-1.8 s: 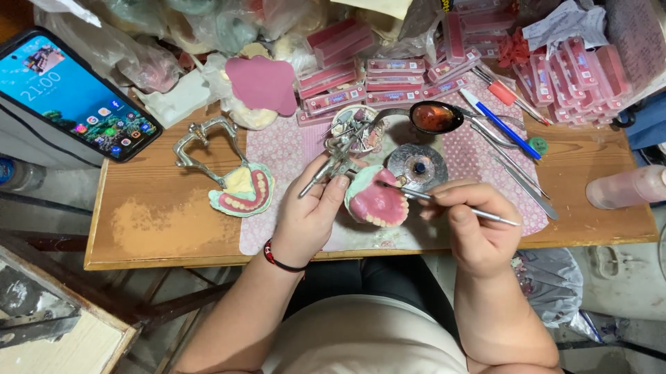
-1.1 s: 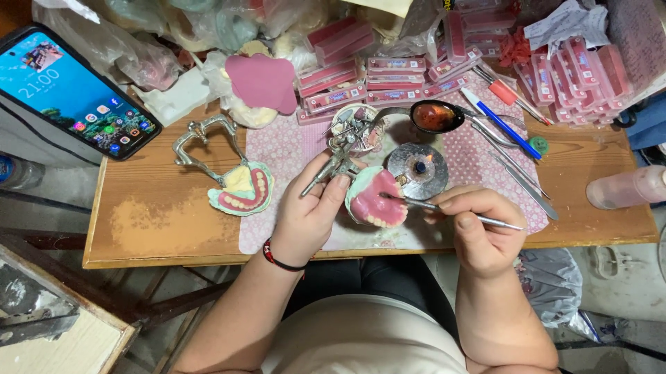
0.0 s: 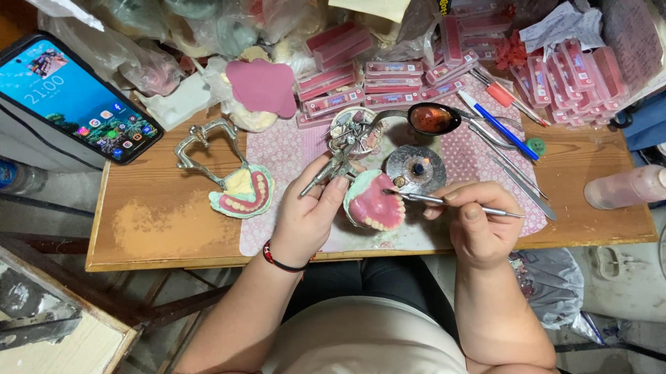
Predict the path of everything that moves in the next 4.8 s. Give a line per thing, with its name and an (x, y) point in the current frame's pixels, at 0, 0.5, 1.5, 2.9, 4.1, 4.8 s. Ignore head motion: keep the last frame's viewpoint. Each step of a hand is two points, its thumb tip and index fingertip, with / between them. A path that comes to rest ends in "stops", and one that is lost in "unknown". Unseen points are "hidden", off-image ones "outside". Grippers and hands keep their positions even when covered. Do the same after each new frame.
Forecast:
metal wax spatula: (454, 204) (480, 171) (499, 145) (436, 225) (480, 210) (509, 158)
left hand: (344, 180)/(348, 154) (338, 175)/(349, 149) (339, 172)/(355, 154) (338, 173)/(350, 149) (338, 173)/(349, 149) (326, 175)/(350, 151)
right hand: (470, 208)/(450, 203) (505, 163)/(478, 164) (516, 137)/(496, 135) (442, 232)/(425, 223) (484, 210)/(463, 210) (517, 151)/(503, 150)

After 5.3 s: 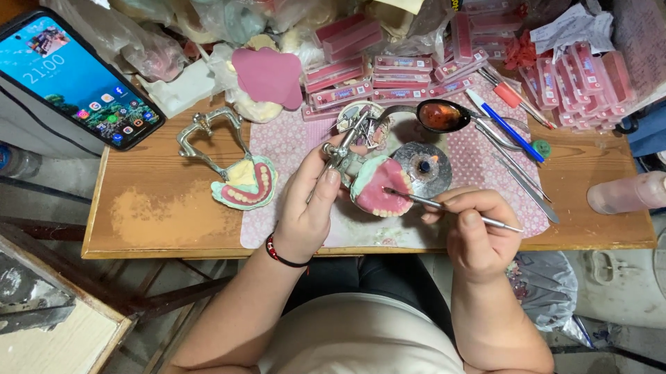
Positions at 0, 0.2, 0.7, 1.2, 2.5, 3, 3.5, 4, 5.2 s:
upper wax denture on green cast with metal articulator arm: (369, 179) (369, 177) (368, 176) (369, 177) (367, 168) (346, 172) (352, 173) (355, 173) (363, 176)
metal wax spatula: (453, 210) (457, 211) (450, 227) (456, 229) (484, 179) (473, 175) (464, 170) (480, 172) (438, 193)
left hand: (332, 170)/(348, 138) (332, 171)/(348, 138) (330, 169)/(347, 137) (332, 171)/(348, 137) (318, 176)/(340, 137) (324, 188)/(316, 173) (320, 180)/(313, 174) (319, 182)/(312, 182) (345, 185)/(333, 185)
right hand: (470, 213)/(449, 208) (472, 215)/(455, 208) (459, 238)/(443, 225) (466, 242)/(446, 227) (500, 172)/(485, 173) (485, 170)/(474, 168) (474, 165)/(466, 164) (500, 166)/(480, 166) (461, 196)/(441, 191)

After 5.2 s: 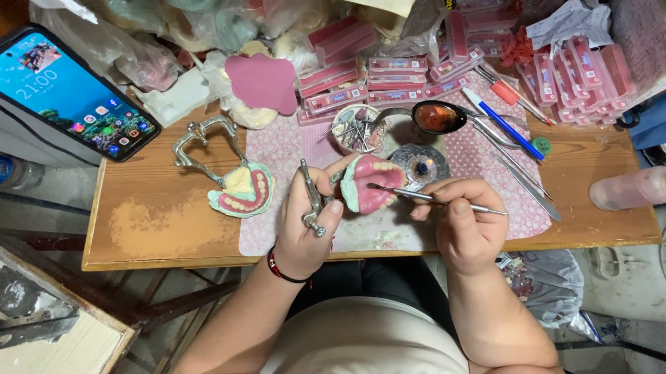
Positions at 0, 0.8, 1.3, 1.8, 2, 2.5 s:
metal wax spatula: (437, 199) (449, 201) (438, 217) (501, 145) (500, 147) (450, 196)
right hand: (460, 202)/(440, 197) (471, 205)/(451, 201) (451, 227)/(434, 217) (524, 142)/(508, 141) (514, 140)/(501, 140) (479, 201)/(458, 196)

